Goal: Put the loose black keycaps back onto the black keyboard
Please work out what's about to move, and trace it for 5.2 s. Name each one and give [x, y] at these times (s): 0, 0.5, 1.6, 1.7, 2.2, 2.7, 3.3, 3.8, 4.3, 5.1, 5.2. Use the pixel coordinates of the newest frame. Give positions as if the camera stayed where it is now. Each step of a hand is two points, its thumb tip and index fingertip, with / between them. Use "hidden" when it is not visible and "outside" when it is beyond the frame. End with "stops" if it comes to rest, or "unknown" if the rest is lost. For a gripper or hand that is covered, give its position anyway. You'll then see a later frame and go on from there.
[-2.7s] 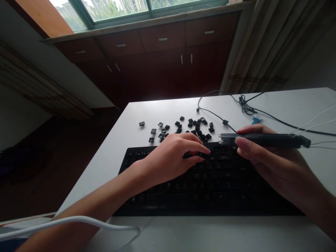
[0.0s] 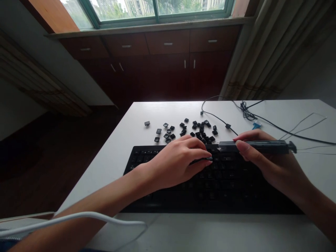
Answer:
dark gray keycap puller tool: [256, 146] [260, 147] [258, 148] [256, 148] [236, 147] [227, 148] [226, 152] [233, 146] [241, 140] [244, 144] [242, 144]
left hand: [209, 163]/[213, 160] [210, 162]/[215, 162] [210, 161]/[215, 162] [209, 161]/[215, 161] [208, 162]/[212, 148] [205, 164]/[212, 151] [203, 164]/[213, 152] [208, 164]/[213, 151] [216, 161]/[217, 146] [210, 160]/[214, 144] [209, 161]/[211, 141]
right hand: [238, 144]/[237, 143] [240, 146]/[239, 144] [239, 148]/[237, 145] [238, 148]/[236, 145] [217, 152]/[222, 155] [211, 156]/[214, 157] [211, 158]/[213, 157] [217, 150]/[223, 151] [232, 137]/[233, 147] [244, 136]/[231, 143] [242, 136]/[229, 144]

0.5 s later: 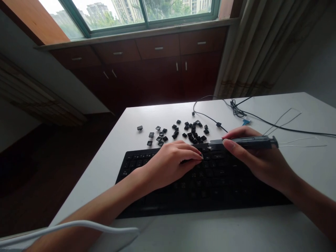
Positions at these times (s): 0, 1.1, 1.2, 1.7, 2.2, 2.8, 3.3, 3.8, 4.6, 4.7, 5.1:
dark gray keycap puller tool: [243, 143] [241, 144] [240, 145] [222, 145] [213, 147] [212, 150] [219, 145] [225, 138] [227, 142] [226, 142] [224, 143]
left hand: [200, 162]/[205, 161] [200, 160]/[205, 162] [200, 161]/[205, 160] [198, 162]/[201, 148] [195, 164]/[202, 151] [194, 164]/[202, 152] [198, 164]/[202, 150] [202, 160]/[204, 146] [196, 160]/[200, 144] [196, 161]/[197, 141] [196, 159]/[198, 147]
right hand: [224, 144]/[225, 142] [224, 146]/[224, 143] [223, 146]/[223, 143] [204, 151]/[210, 154] [199, 156]/[203, 156] [198, 158]/[201, 156] [205, 149]/[210, 150] [216, 136]/[219, 145] [226, 134]/[217, 142] [225, 134]/[215, 143] [223, 133]/[214, 145]

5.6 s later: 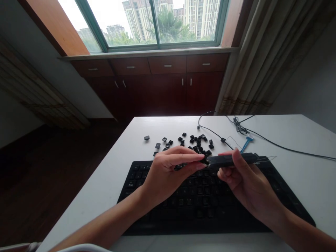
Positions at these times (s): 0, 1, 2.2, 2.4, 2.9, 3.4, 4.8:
dark gray keycap puller tool: [233, 160] [227, 164] [235, 158] [236, 155] [237, 156] [237, 153] [241, 172]
black keycap: [205, 160] [203, 164] [209, 165] [208, 164] [209, 167] hidden [198, 168]
left hand: [202, 168]/[207, 158] [202, 172]/[208, 164] [172, 165]/[178, 160] [188, 182]/[195, 172] [205, 182]/[208, 181] [201, 184]/[203, 184] [199, 179]/[200, 164]
right hand: [235, 151]/[221, 159] [230, 158]/[218, 159] [223, 156]/[226, 164] [224, 153]/[227, 160] [228, 153]/[227, 160] [236, 144]/[235, 152] [233, 172]/[224, 166]

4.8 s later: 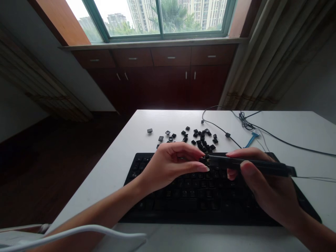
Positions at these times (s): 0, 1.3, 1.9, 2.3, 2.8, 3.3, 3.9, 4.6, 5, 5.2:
dark gray keycap puller tool: [249, 165] [243, 160] [236, 159] [234, 160] [233, 160] [234, 163] [234, 164] [239, 143] [220, 138] [222, 138]
black keycap: [204, 160] [203, 158] [203, 159] [208, 161] [209, 161] [210, 165] [211, 165] [206, 157] hidden hidden
left hand: [204, 172]/[205, 157] [203, 169]/[202, 154] [202, 169]/[206, 156] [201, 170]/[211, 159] [203, 170]/[211, 159] [208, 178]/[214, 158] [209, 178]/[213, 162] [201, 153]/[207, 151] [197, 150]/[203, 148] [199, 151]/[206, 150]
right hand: [241, 165]/[230, 159] [241, 159]/[226, 153] [240, 154]/[222, 153] [240, 152]/[223, 154] [239, 154]/[224, 153] [245, 160]/[230, 157] [245, 160]/[234, 162] [224, 154]/[219, 146] [208, 155]/[205, 148] [210, 152]/[208, 141]

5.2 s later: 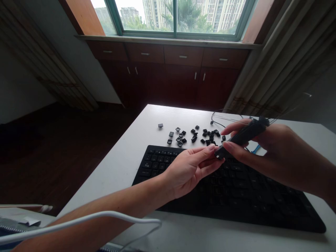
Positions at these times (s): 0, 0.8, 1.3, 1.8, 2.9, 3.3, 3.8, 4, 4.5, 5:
dark gray keycap puller tool: [242, 137] [240, 137] [240, 136] [252, 147] [264, 162] [268, 170] [264, 174] [263, 173] [264, 178] [262, 179]
black keycap: hidden hidden hidden hidden [235, 146] [229, 153] [228, 161] [228, 161] [225, 163] [228, 163]
left hand: [214, 148]/[221, 148] [215, 151]/[224, 153] [215, 152]/[225, 154] [205, 164]/[219, 146] [240, 153]/[243, 143] [230, 158]/[236, 151] [231, 167]/[232, 158] [230, 165]/[235, 160] [225, 169]/[224, 161] [227, 167]/[237, 160]
right hand: [229, 149]/[225, 139] [226, 152]/[227, 145] [226, 153]/[229, 145] [241, 155]/[232, 148] [244, 148]/[240, 158] [254, 140]/[238, 146] [240, 157]/[229, 153] [238, 161]/[227, 154] [236, 162]/[226, 158] [233, 166]/[224, 159]

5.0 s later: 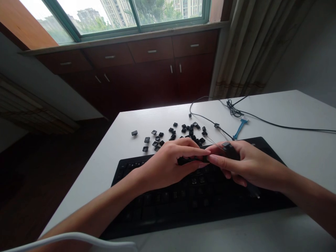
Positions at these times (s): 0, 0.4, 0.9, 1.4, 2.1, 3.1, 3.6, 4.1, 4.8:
dark gray keycap puller tool: [241, 168] [240, 167] [246, 161] [230, 163] [225, 163] [225, 172] [237, 154] [208, 152] [206, 147]
black keycap: [205, 159] [205, 156] [206, 154] [200, 156] [197, 159] hidden hidden hidden hidden
left hand: [203, 165]/[213, 154] [206, 164]/[207, 151] [200, 164]/[207, 156] [199, 162]/[203, 153] [191, 159]/[199, 158] [195, 168]/[199, 163] [199, 168]/[201, 162] stops
right hand: [209, 162]/[204, 154] [208, 157]/[206, 152] [214, 152]/[210, 149] [213, 163]/[203, 157] [211, 167]/[201, 159] [214, 173]/[205, 169] [221, 128]/[235, 148] [199, 129]/[213, 148] [193, 128]/[212, 154]

